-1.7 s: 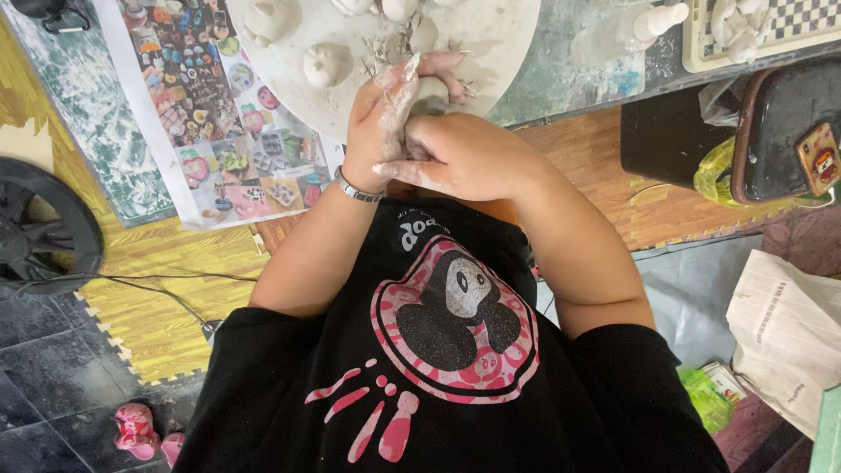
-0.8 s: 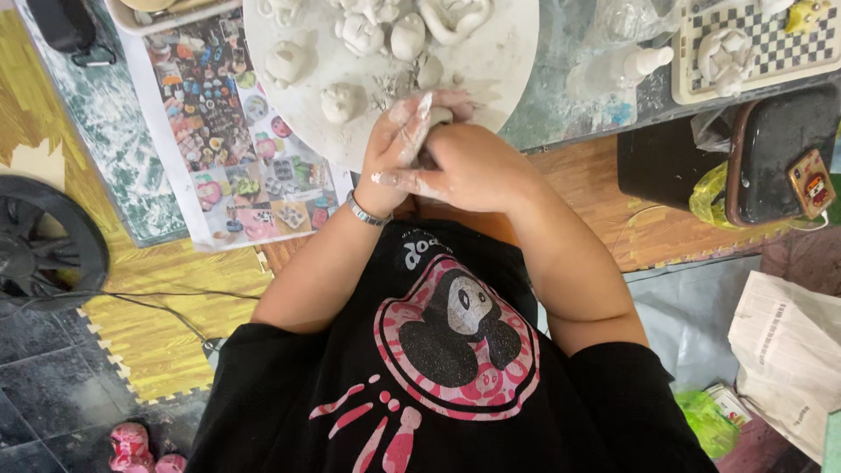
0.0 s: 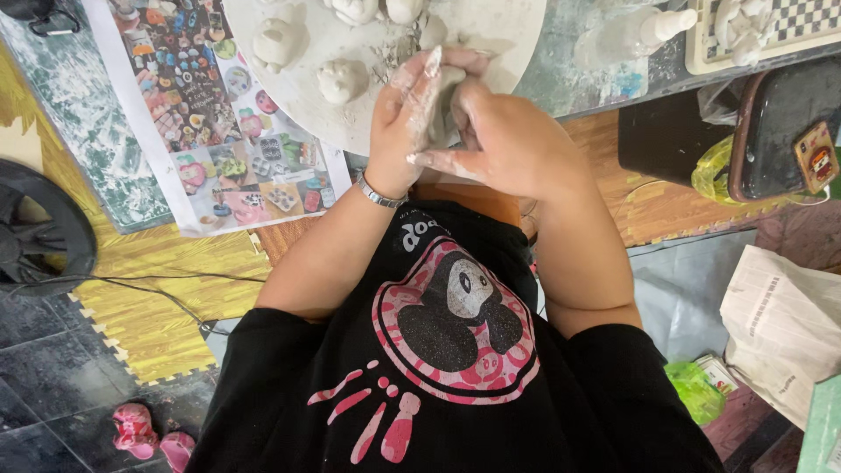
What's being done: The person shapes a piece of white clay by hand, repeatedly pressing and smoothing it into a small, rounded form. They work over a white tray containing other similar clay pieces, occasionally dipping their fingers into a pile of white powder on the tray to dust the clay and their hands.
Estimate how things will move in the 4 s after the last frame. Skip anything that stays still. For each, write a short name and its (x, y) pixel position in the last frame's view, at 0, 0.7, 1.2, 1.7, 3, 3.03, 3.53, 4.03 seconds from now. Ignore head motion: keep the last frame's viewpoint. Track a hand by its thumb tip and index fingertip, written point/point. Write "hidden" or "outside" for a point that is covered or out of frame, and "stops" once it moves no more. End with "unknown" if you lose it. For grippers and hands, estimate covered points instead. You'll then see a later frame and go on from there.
rounded lump of white clay: (443, 105) (449, 110) (435, 107) (437, 103) (430, 119) (431, 120) (441, 65) (432, 73)
left hand: (432, 72)/(464, 63) (442, 88)/(473, 84) (417, 64)/(461, 59) (422, 66)/(467, 58) (357, 69)/(422, 15) (357, 70)/(424, 17) (370, 74)/(427, 15) (375, 68)/(421, 19)
right hand: (430, 171)/(469, 126) (409, 175)/(454, 144) (427, 174)/(468, 150) (406, 168)/(455, 134) (400, 152)/(439, 76) (403, 151)/(440, 81) (407, 151)/(420, 97) (418, 87)/(456, 3)

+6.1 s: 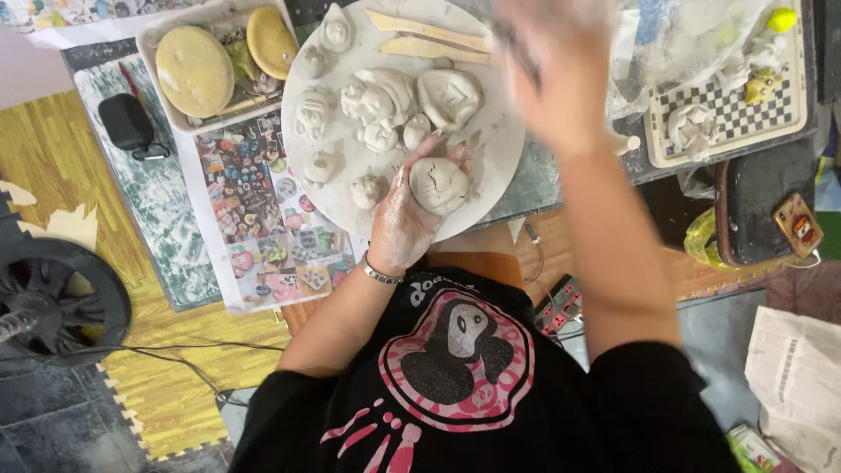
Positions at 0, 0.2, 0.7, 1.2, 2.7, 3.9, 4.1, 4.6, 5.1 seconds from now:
left hand: (401, 174)/(434, 138) (400, 171)/(437, 137) (407, 176)/(436, 151) (414, 195)/(428, 154) (418, 191)/(446, 163) (422, 193)/(447, 167) (422, 200)/(445, 170) (403, 196)/(445, 157) (396, 195)/(432, 149)

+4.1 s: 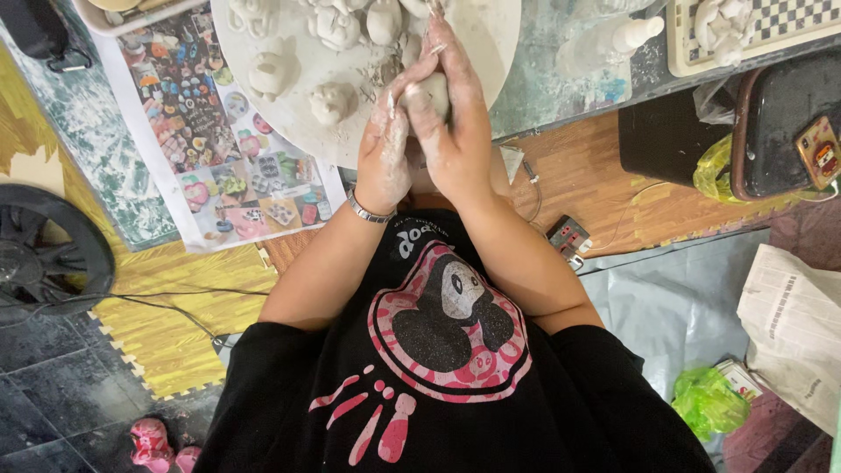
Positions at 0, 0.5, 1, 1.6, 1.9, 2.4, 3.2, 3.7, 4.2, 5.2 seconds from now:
rounded lump of white clay: (428, 99) (427, 100) (414, 102) (418, 102) (411, 94) (406, 100) (408, 94) (404, 84) (408, 90) (409, 96)
left hand: (398, 112)/(427, 71) (370, 108)/(427, 51) (361, 107)/(410, 40) (372, 111)/(417, 40) (364, 86)/(398, 30) (355, 75)/(390, 26) (363, 71)/(413, 51) (349, 64)/(404, 31) (358, 63)/(411, 42) (368, 68)/(419, 55)
right hand: (418, 82)/(437, 20) (405, 98)/(435, 18) (431, 67)/(419, 10) (446, 60)/(436, 10) (384, 132)/(421, 21) (410, 125)/(410, 59) (404, 137)/(416, 72) (405, 135)/(411, 116) (400, 133)/(421, 52) (422, 95)/(432, 65)

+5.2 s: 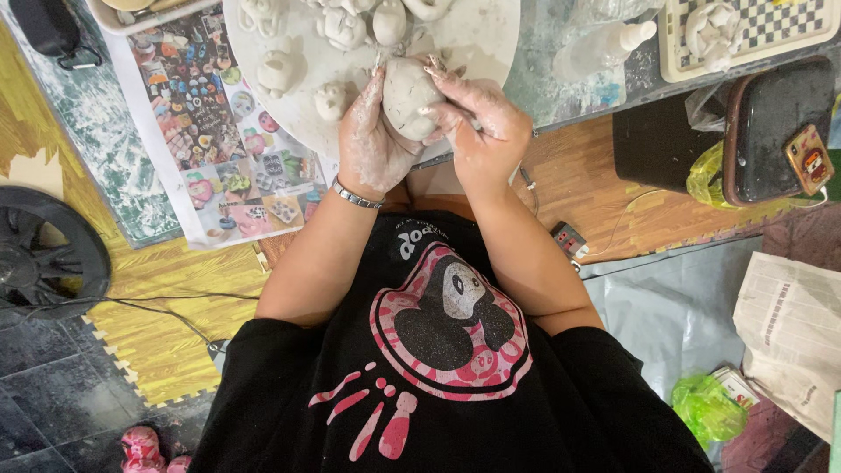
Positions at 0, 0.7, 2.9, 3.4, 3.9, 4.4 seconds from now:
rounded lump of white clay: (413, 99) (411, 109) (439, 97) stops
left hand: (373, 71)/(423, 60) (377, 76)/(421, 70) (395, 87)/(440, 45) (395, 89)/(427, 48) stops

